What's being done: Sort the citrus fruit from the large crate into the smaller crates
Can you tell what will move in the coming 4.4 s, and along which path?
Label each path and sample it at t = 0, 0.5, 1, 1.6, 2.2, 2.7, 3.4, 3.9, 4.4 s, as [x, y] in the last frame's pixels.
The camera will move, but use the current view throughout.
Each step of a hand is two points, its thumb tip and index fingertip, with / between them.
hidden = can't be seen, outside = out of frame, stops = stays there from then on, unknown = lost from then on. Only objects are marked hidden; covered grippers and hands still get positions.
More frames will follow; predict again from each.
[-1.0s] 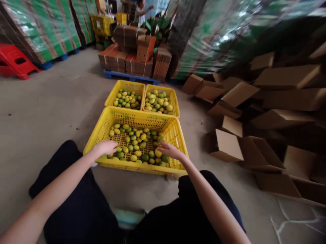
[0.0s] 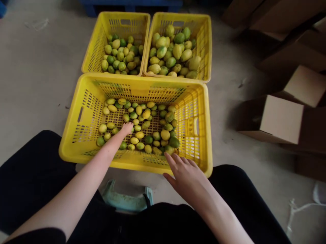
rough dark green citrus: hidden [120, 156] [121, 139] [122, 138] [117, 153] [119, 163] [118, 156] [124, 157] [111, 160]
large pale yellow lemon: [165, 134] [165, 134] [160, 130] [153, 123] [144, 155] [142, 170] [137, 173] [146, 165] [151, 172]
left hand: [136, 130]/[135, 127] [130, 151]/[132, 157] [124, 129]/[125, 135] [123, 128]/[129, 139] [124, 177]/[129, 141] [125, 178]/[127, 146] [109, 150]/[126, 157] [120, 159]/[131, 147] [117, 144]/[120, 153]
right hand: [164, 173]/[160, 155] [168, 157]/[165, 150] [159, 137]/[162, 133] [151, 129]/[155, 119] [138, 174]/[155, 150] [135, 172]/[143, 158] [139, 171]/[143, 158] [149, 163]/[147, 156] [154, 159]/[148, 157]

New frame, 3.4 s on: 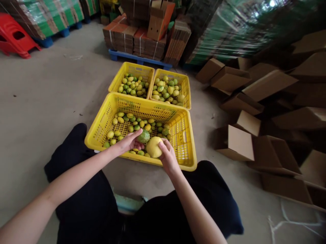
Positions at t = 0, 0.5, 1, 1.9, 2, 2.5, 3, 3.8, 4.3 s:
rough dark green citrus: [144, 136] [146, 138] [137, 140] [135, 138] [133, 140] [137, 144] [160, 139] [159, 141] [153, 141]
large pale yellow lemon: [155, 147] [159, 144] [162, 149] [154, 146] [149, 145] [146, 141] [143, 136] [143, 133] [131, 135]
left hand: [143, 128]/[146, 140] [147, 136]/[149, 135] [143, 129]/[142, 137] [137, 130]/[139, 131] [136, 133]/[143, 131] [133, 137]/[136, 138] [148, 147]/[148, 129] [145, 139]/[143, 124] [132, 121]/[139, 128]
right hand: [159, 141]/[157, 141] [163, 140]/[159, 140] [165, 138]/[160, 141] [156, 138]/[152, 134] [150, 139]/[146, 136] [130, 142]/[132, 140] [149, 142]/[157, 132] [149, 140]/[155, 135] [156, 130]/[150, 132]

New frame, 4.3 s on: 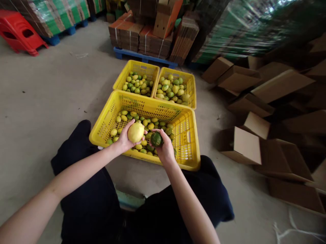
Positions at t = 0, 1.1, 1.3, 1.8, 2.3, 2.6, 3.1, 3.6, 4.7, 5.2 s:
rough dark green citrus: [156, 139] [156, 135] [154, 132] [155, 135] [156, 138] [154, 139] [159, 140] [149, 93] hidden hidden
large pale yellow lemon: [135, 132] [134, 126] [132, 123] [133, 125] [134, 130] [134, 131] [129, 125] [119, 117] hidden hidden
left hand: [136, 119]/[143, 126] [127, 118]/[134, 118] [129, 115]/[132, 116] [129, 118]/[135, 119] [135, 121]/[140, 122] [133, 124]/[141, 122] [129, 113]/[136, 114] [116, 109]/[121, 108] unknown
right hand: [160, 129]/[154, 131] [162, 124]/[156, 128] [160, 122]/[156, 127] [160, 123]/[154, 128] [156, 128]/[158, 130] [159, 126]/[154, 133] [161, 129]/[157, 131] [156, 93]/[153, 95] [216, 142]/[213, 142] [217, 143]/[213, 140]

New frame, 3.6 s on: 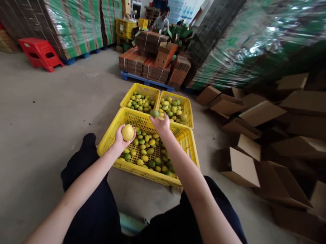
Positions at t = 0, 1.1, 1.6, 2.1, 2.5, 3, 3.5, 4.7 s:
small bright yellow lemon: hidden hidden hidden [133, 153] [133, 153] [134, 154] [142, 141] [144, 138]
right hand: [161, 114]/[159, 115] [215, 160]/[213, 161] [216, 161]/[212, 158] [184, 157]/[181, 156] [176, 172]/[174, 164] [176, 173]/[174, 162] [176, 175]/[173, 164] [160, 146]/[162, 143]

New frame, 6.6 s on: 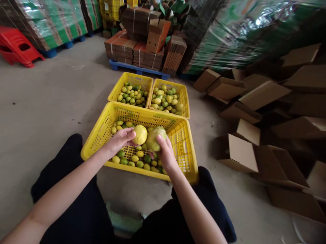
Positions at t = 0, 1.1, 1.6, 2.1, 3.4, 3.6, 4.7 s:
small bright yellow lemon: [140, 134] [135, 131] [135, 134] [137, 132] [162, 147] [164, 147] [164, 145]
large bumpy green citrus: [155, 139] [149, 137] [154, 139] [152, 140] [149, 144] [145, 137] [148, 144]
left hand: [136, 132]/[142, 131] [144, 134]/[140, 129] [134, 123]/[139, 128] [136, 126]/[141, 130] [153, 155]/[149, 133] [151, 150]/[146, 128] [152, 154]/[152, 138]
right hand: [156, 133]/[153, 134] [152, 134]/[150, 132] [157, 130]/[152, 132] [155, 129]/[147, 134] [158, 145]/[153, 132] [153, 146]/[160, 146] [161, 150]/[164, 139]

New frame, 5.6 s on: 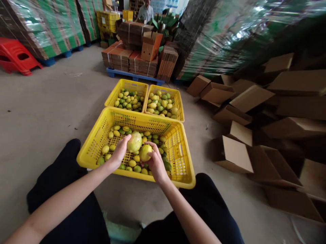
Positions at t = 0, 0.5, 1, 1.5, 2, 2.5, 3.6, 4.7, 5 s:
small bright yellow lemon: [146, 152] [143, 152] [140, 143] [140, 140] [140, 143] [139, 146] [133, 139] hidden hidden
large bumpy green citrus: [134, 142] [133, 148] [149, 148] [159, 144] [154, 144] [152, 151] [149, 147] [186, 169] [163, 186]
left hand: [131, 135]/[135, 140] [126, 143]/[131, 141] [139, 144]/[141, 137] [142, 148]/[139, 133] [140, 150]/[140, 142] [140, 140]/[139, 145] [130, 128]/[139, 133] [112, 112]/[113, 118] [118, 158]/[114, 157]
right hand: [147, 153]/[145, 144] [144, 147]/[138, 143] [150, 145]/[141, 140] [165, 137]/[154, 136] [142, 152]/[155, 136] [149, 137]/[144, 146] [158, 137]/[146, 139] [189, 154]/[184, 157] [161, 171]/[156, 172]

